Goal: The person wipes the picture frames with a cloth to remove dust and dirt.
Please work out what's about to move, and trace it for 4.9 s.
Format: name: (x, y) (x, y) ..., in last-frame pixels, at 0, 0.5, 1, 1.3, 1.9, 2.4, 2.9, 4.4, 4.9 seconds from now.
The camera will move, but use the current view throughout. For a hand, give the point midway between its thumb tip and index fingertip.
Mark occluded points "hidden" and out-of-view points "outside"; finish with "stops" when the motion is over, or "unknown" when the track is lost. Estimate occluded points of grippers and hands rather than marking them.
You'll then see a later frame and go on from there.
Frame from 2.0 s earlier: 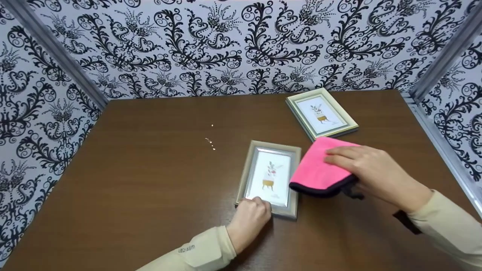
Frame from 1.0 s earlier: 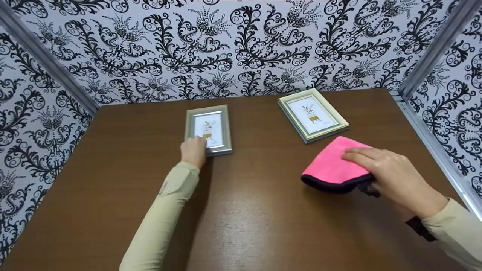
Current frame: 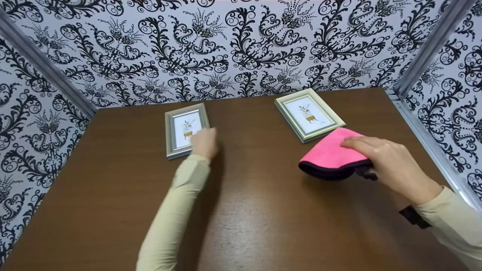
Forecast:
cream-gold picture frame: (310, 115) (310, 115) (309, 115) (306, 119) (297, 138) (292, 157) (288, 177) (287, 181) (285, 181)
pink cloth with black trim: (336, 154) (352, 126) (372, 113) (373, 118) (361, 130) (342, 135) (313, 132) (253, 141) (273, 135)
left hand: (214, 143) (287, 139) (309, 147) (306, 149) (300, 163) (289, 185) (280, 210) (278, 215) (276, 215)
right hand: (353, 155) (368, 129) (394, 111) (393, 116) (379, 126) (359, 132) (329, 127) (255, 154) (282, 149)

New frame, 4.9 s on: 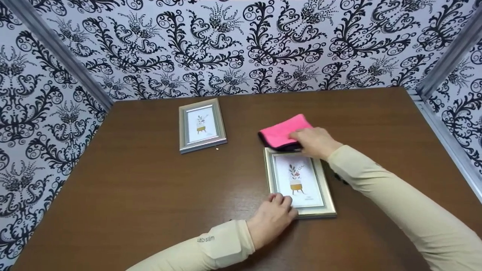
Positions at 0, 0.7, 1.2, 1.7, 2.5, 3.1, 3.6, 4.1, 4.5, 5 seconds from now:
pink cloth with black trim: (287, 132) (296, 132) (263, 138) (285, 134) (288, 135) (273, 147) (308, 146) (292, 145) (271, 147) (296, 144)
left hand: (287, 214) (280, 206) stops
right hand: (295, 147) (302, 148) (265, 153) (293, 146) (291, 150) (279, 162) (308, 159) (294, 162) (276, 162) (304, 159)

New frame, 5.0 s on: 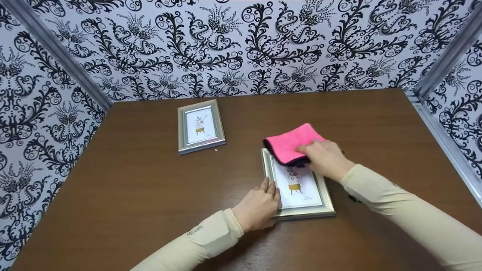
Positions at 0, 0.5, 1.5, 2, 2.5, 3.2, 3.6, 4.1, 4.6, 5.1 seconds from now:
pink cloth with black trim: (294, 145) (303, 135) (325, 178) (319, 190) (306, 147) (316, 173) (322, 188) (310, 156) (290, 149) (274, 158)
left hand: (279, 207) (279, 207) (280, 207) (279, 207) (278, 205) (279, 206) (279, 206) (279, 206) (276, 209) (274, 216)
right hand: (303, 159) (312, 148) (330, 199) (333, 204) (315, 158) (325, 189) (331, 207) (311, 173) (286, 165) (283, 175)

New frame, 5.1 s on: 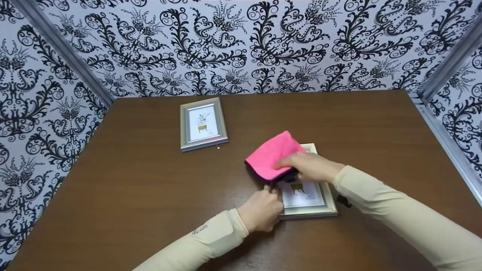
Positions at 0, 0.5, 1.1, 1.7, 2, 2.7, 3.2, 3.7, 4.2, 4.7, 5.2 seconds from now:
pink cloth with black trim: (276, 157) (313, 152) (278, 158) (306, 157) (307, 157) (274, 163) (310, 156) (286, 164) (301, 170) (313, 178) (313, 180)
left hand: (276, 216) (279, 207) (275, 217) (278, 211) (279, 214) (277, 212) (279, 204) (280, 207) (279, 207) (277, 210) (270, 145)
right hand: (285, 174) (312, 174) (286, 177) (311, 173) (310, 173) (284, 182) (311, 177) (292, 184) (307, 187) (317, 199) (318, 198)

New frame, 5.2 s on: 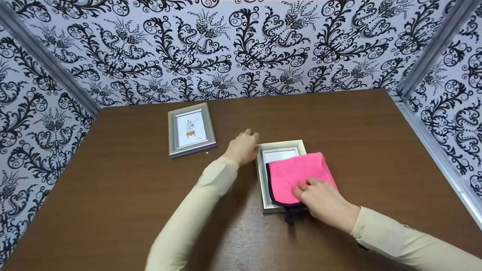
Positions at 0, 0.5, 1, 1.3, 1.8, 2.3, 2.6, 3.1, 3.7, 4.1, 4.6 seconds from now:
pink cloth with black trim: (300, 179) (296, 176) (278, 190) (306, 182) (299, 188) (278, 203) (301, 197) (294, 217) (290, 221) (320, 215) (271, 224)
right hand: (305, 196) (293, 196) (286, 207) (304, 197) (293, 202) (283, 220) (304, 211) (295, 233) (303, 230) (330, 225) (282, 234)

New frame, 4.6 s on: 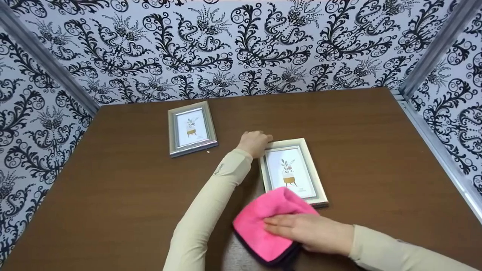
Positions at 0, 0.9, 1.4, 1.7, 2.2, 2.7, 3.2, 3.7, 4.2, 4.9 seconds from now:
pink cloth with black trim: (274, 224) (273, 180) (270, 166) (275, 197) (271, 183) (272, 166) (269, 176) (274, 196) (271, 169) (278, 206)
right hand: (285, 235) (274, 190) (272, 182) (281, 207) (276, 192) (269, 176) (260, 194) (261, 218) (259, 190) (275, 223)

